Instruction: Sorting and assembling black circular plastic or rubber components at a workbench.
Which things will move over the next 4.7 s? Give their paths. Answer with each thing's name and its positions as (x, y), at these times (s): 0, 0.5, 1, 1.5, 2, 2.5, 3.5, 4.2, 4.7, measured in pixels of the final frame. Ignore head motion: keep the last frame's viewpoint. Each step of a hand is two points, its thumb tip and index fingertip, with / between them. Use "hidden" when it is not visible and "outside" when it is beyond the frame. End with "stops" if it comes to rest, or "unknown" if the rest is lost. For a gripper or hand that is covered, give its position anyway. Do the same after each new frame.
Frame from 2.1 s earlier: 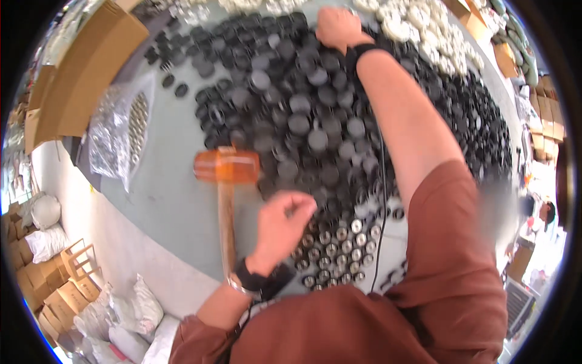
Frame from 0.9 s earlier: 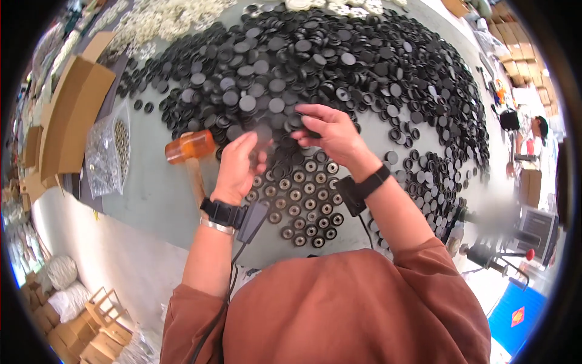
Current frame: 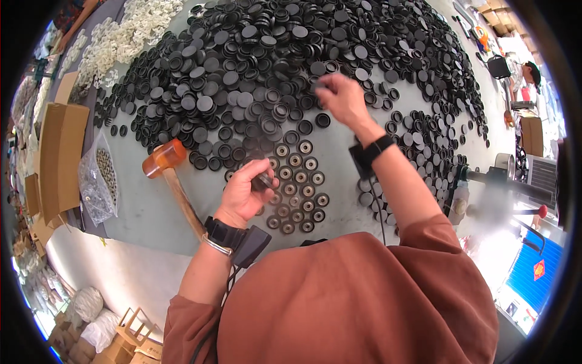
black round cap: (319, 86) (294, 131) (306, 143) (307, 143) (296, 211) (314, 158) (312, 166) stops
black round cap: hidden hidden hidden hidden hidden hidden (298, 223) (322, 176) (320, 181)
small stack of black caps: (262, 181) (276, 159) (289, 231) (280, 221) (283, 224) (265, 229) (280, 233) (280, 225) (275, 234)
left hand: (261, 157)/(266, 163) (278, 136)/(287, 137) (289, 215)/(296, 222) (273, 205)/(281, 208) (289, 200)/(292, 206) (269, 209)/(273, 215) (286, 225)/(297, 210) (283, 214)/(293, 209) (281, 220)/(291, 217)
right hand: (318, 91)/(318, 82) (301, 132)/(305, 129) (307, 143)/(311, 140) (302, 148)/(308, 132) (299, 208)/(297, 206) (318, 176)/(314, 164) (303, 221)/(307, 215) (326, 180)/(339, 180) (330, 215)/(333, 207)

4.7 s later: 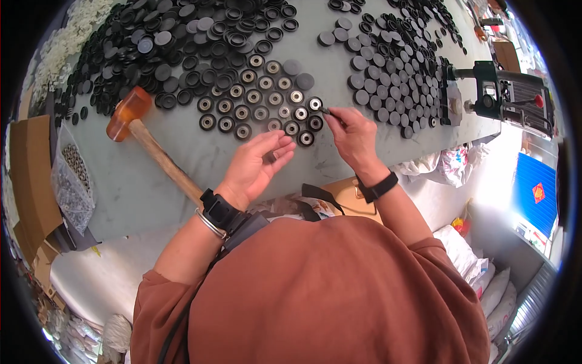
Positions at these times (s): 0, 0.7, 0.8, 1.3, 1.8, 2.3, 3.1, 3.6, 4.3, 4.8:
black round cap: (328, 113) (313, 99) stops
black round cap: hidden hidden hidden (305, 154) (315, 120) stops
black round cap: hidden hidden hidden (285, 173) (280, 172) (281, 166) (307, 138) (308, 137) (305, 139) (304, 142)
left hand: (273, 135)/(283, 132) (277, 131)/(290, 132) (276, 129)/(291, 131) (294, 150)/(307, 149) (287, 151)/(298, 149) (270, 139)/(294, 146) (311, 158)/(299, 134) (324, 164)/(303, 135) (324, 170)/(301, 145) (325, 171)/(303, 146)
right hand: (326, 119)/(327, 111) (316, 122)/(316, 118) (324, 119)/(318, 108) (312, 154)/(307, 150) (316, 118)/(321, 117) (282, 176)/(283, 163) (311, 135)/(317, 139) (311, 139)/(313, 140) (308, 141)/(314, 145) (308, 144)/(317, 147)

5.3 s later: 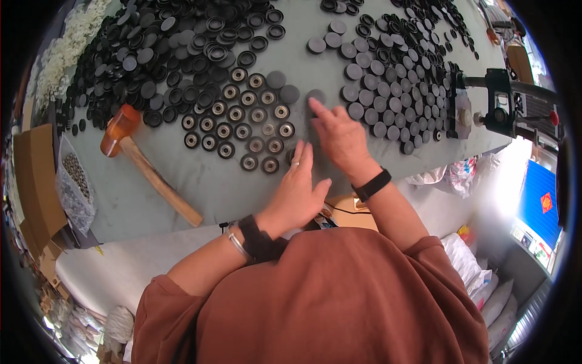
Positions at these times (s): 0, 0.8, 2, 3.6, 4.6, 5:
left hand: (328, 182)/(305, 145) (303, 136)/(299, 122) (302, 86)/(288, 68) (310, 81)/(297, 66) stops
right hand: (315, 124)/(318, 100) (308, 134)/(295, 115) outside outside outside outside

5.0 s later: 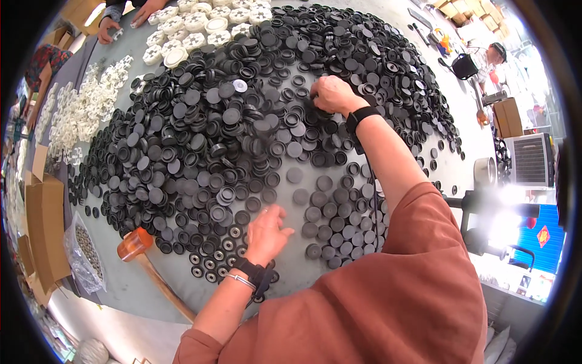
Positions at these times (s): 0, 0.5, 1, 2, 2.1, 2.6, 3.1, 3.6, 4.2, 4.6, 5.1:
handful of black caps: (315, 96) (308, 99) (328, 93) (287, 122) (282, 124) (352, 126) hidden hidden hidden hidden hidden
right hand: (319, 101)/(316, 97) (313, 104)/(312, 97) (322, 82)/(317, 82) (284, 128)/(290, 111) (282, 126)/(287, 112) (349, 109)/(339, 102) (313, 93)/(313, 88) (324, 86)/(328, 83) (323, 58)/(325, 46) (293, 115)/(267, 101) (315, 77)/(315, 73)

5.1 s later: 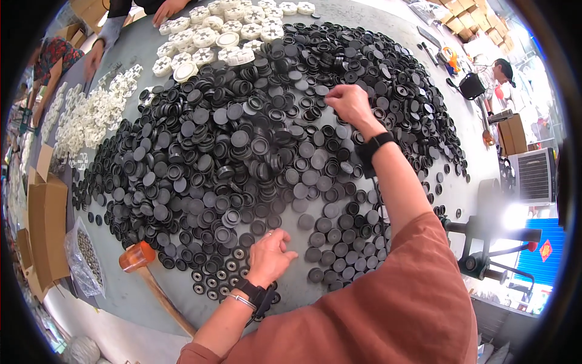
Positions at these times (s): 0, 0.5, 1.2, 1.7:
left hand: (291, 256)/(283, 244) (293, 255)/(283, 243) (294, 250)/(287, 238) (257, 268)/(287, 269)
right hand: (322, 100)/(322, 96) (296, 101)/(288, 92) (293, 108)/(299, 108) (263, 308)/(264, 304)

